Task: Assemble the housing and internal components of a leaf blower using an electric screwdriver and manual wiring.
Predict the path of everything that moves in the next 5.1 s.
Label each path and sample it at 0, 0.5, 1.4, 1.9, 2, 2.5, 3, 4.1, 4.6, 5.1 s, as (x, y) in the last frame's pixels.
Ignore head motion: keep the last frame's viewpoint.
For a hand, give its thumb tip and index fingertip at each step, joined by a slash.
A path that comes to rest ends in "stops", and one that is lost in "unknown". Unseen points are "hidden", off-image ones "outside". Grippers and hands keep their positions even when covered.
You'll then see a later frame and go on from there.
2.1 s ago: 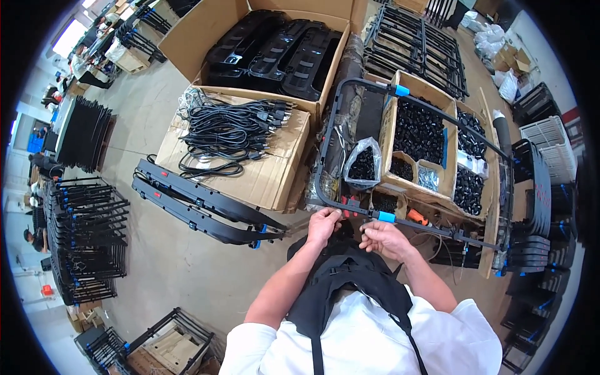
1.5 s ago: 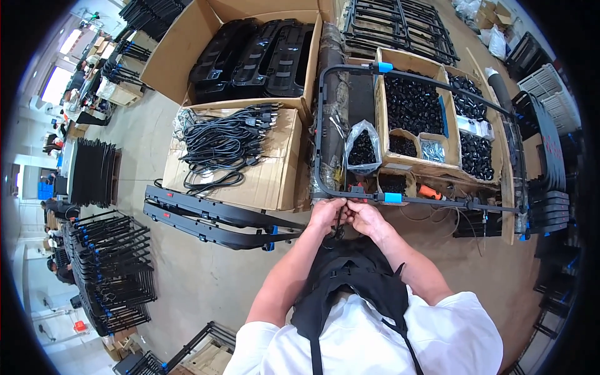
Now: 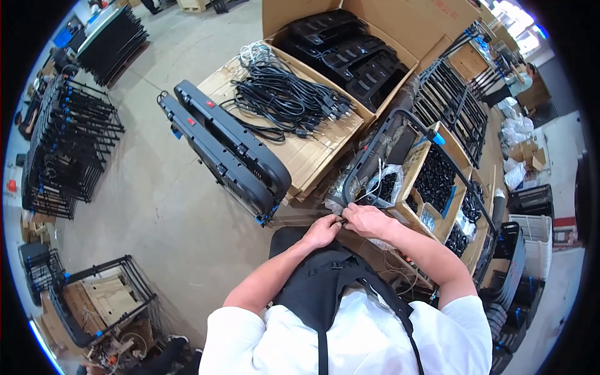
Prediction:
black power cord with wire leads: (341, 221) (342, 220) (344, 219) (341, 224) (337, 226) (335, 223) (339, 221) (339, 214) (343, 217) (351, 209)
red-handled pliers: (353, 216) (353, 216) (353, 216) (353, 216) (353, 216) (349, 234) (343, 248) (345, 246) (341, 244) (347, 240)
left hand: (339, 224)/(340, 222) (340, 223)/(339, 226) (341, 223)/(340, 228) (335, 229)/(334, 232) (335, 229)/(334, 232) (333, 227)/(334, 231) (338, 222)/(339, 225) (337, 219)/(337, 220) (339, 218)/(343, 221) (368, 199)/(359, 192)
right hand: (350, 222)/(349, 217) (352, 222)/(349, 216) (350, 220)/(351, 217) (346, 242)/(358, 229) (344, 232)/(357, 222) (336, 239)/(339, 240) (334, 259)/(350, 243) (332, 263)/(356, 237) (327, 257)/(355, 238) (333, 251)/(351, 233)

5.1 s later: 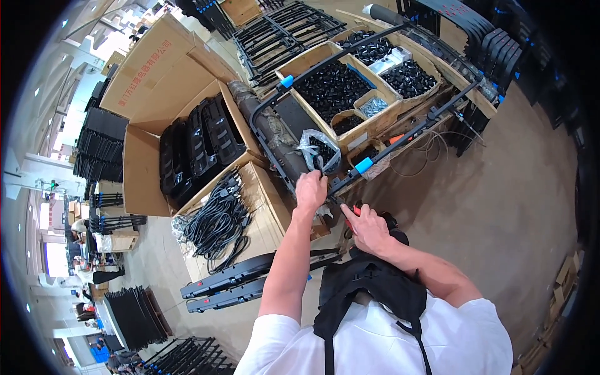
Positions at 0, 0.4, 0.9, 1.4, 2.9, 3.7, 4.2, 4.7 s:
black power cord with wire leads: (328, 195) (331, 194) (334, 212) (337, 212) (338, 217) hidden hidden hidden
red-handled pliers: (350, 214) (346, 211) (343, 220) (351, 214) (378, 199) (350, 188) stops
black vented plastic housing cover: (218, 129) (218, 129) (218, 129) (218, 129) (218, 129) (218, 129) (223, 123) (195, 105)
left hand: (323, 177)/(316, 182) (322, 174)/(317, 180) (319, 172)/(315, 179) (320, 173)/(317, 181) (315, 180)/(312, 190) (258, 144)/(260, 147) (237, 138)/(238, 140) (199, 111)/(199, 118)
right hand: (358, 228)/(345, 206) (352, 230)/(341, 205) (352, 235)/(347, 203) (362, 231)/(353, 208) (387, 215)/(386, 212) (369, 196)/(369, 197) (391, 202)/(392, 199) (350, 140)/(343, 130)

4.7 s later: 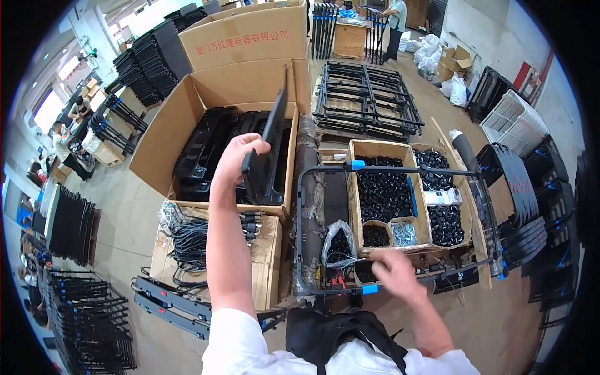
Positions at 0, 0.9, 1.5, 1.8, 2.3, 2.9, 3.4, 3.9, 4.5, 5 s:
black vented plastic housing cover: (268, 136) (314, 229) (314, 229) (315, 228) (309, 225) stops
orange electric screwdriver: (403, 268) (403, 268) (403, 268) (403, 268) (403, 268) (403, 268) (401, 268) (419, 269) (440, 299) (444, 283)
handful of small black screws: hidden hidden hidden hidden hidden hidden hidden (362, 269) (363, 279) (348, 311)
left hand: (268, 147)/(264, 154) (276, 264)/(280, 255) (299, 273)/(290, 263) (298, 274)/(288, 263) (331, 306)/(330, 302) (369, 276)/(364, 264) (364, 280)/(361, 275) (367, 264)/(367, 266) (364, 267)/(370, 269) (349, 301)/(354, 303)
right hand: (376, 270)/(376, 257) (328, 234)/(326, 231) (322, 240)/(321, 238) (319, 241)/(320, 237) (375, 244)/(368, 245) (397, 304)/(392, 308) (390, 266)/(385, 271) (416, 264)/(411, 265) (421, 304)/(422, 296) (415, 290)/(416, 268)

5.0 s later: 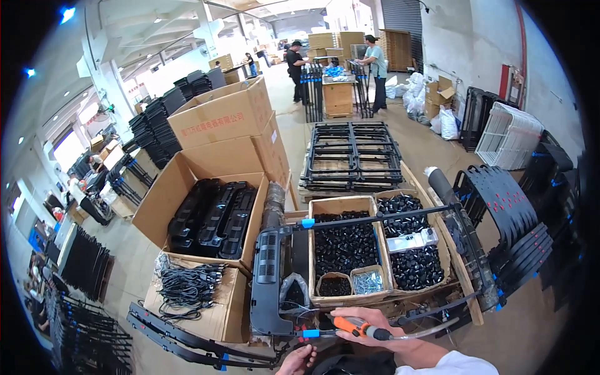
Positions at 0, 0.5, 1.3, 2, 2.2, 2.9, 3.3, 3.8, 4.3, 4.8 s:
orange electric screwdriver: (356, 327) (318, 314) (273, 280) (258, 266) (255, 266) (256, 264) (286, 277) (381, 295) (378, 306) (337, 324)
handful of small black screws: (308, 356) (292, 331) (275, 301) (281, 297) (281, 296) (285, 295) (280, 305) (298, 317) (318, 329) (310, 340)
left hand: (309, 347)/(315, 350) (283, 317)/(290, 319) (268, 289)/(274, 288) (274, 286)/(280, 283) (275, 285)/(279, 285) (277, 285)/(284, 282) (270, 291)/(278, 290) (321, 284)/(326, 284) (311, 314)/(321, 313) (296, 324)/(310, 326)
right hand: (340, 334)/(338, 313) (309, 324)/(304, 306) (271, 291)/(269, 274) (255, 276)/(254, 261) (253, 276)/(251, 262) (255, 276)/(252, 265) (278, 286)/(280, 265) (368, 298)/(378, 277) (365, 313)/(370, 292) (328, 333)/(328, 313)

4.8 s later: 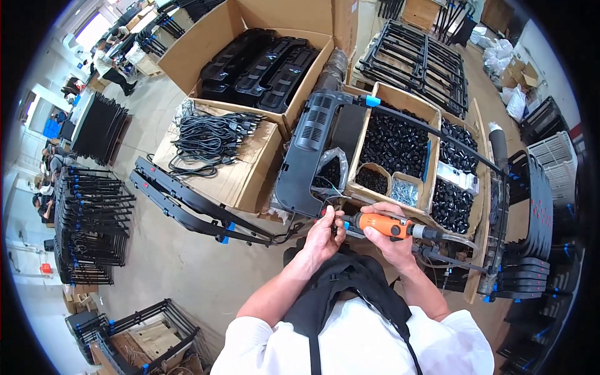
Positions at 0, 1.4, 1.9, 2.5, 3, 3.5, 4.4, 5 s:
orange electric screwdriver: (387, 226) (352, 224) (336, 225) (338, 219) (346, 206) (348, 200) (337, 214) (323, 218)
handful of small black screws: (334, 230) hidden hidden hidden hidden hidden (306, 237) (306, 231)
left hand: (326, 206)/(340, 214) (316, 206)/(322, 200) (306, 201)/(309, 203) (304, 223)/(312, 219) (310, 220)/(317, 214) (311, 218)/(318, 211) (304, 216)/(310, 222) (303, 214)/(310, 217)
right hand: (368, 232)/(377, 208) (333, 228)/(339, 206) (322, 228)/(324, 211) (322, 227)/(323, 206) (331, 217)/(332, 194) (333, 210)/(338, 187) (319, 224)/(321, 200) (307, 225)/(307, 203)

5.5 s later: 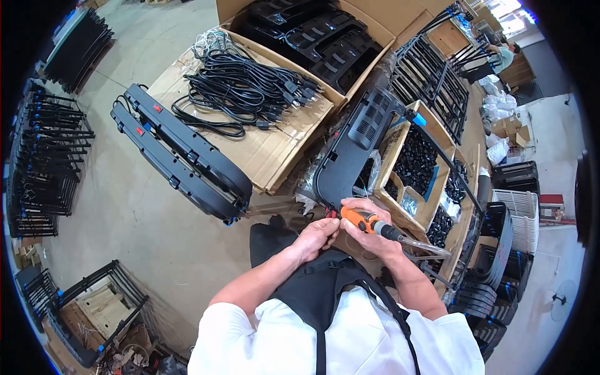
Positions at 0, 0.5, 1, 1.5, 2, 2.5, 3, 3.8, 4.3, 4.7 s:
orange electric screwdriver: (366, 221) (373, 218) (385, 203) (380, 190) (355, 174) (365, 171) (422, 179) (436, 186) (439, 187) (458, 151)
handful of small black screws: (331, 220) (329, 212) (326, 204) (332, 199) (338, 196) (343, 194) (348, 192) (370, 184) (373, 186) (387, 185)
left hand: (335, 221)/(342, 228) (326, 212)/(334, 215) (324, 182)/(334, 186) (330, 182)/(340, 182) (338, 195)/(341, 202) (332, 194)/(339, 196) (355, 176)/(360, 178) (371, 164)/(377, 169) (373, 164)/(382, 171) (386, 171)/(393, 175)
right hand: (347, 222)/(350, 206) (352, 218)/(359, 197) (362, 206)/(371, 182) (358, 193)/(364, 169) (338, 178)/(339, 159) (347, 173)/(350, 153) (405, 178)/(412, 160) (426, 186)/(430, 170) (429, 186)/(434, 171) (444, 147)/(451, 135)

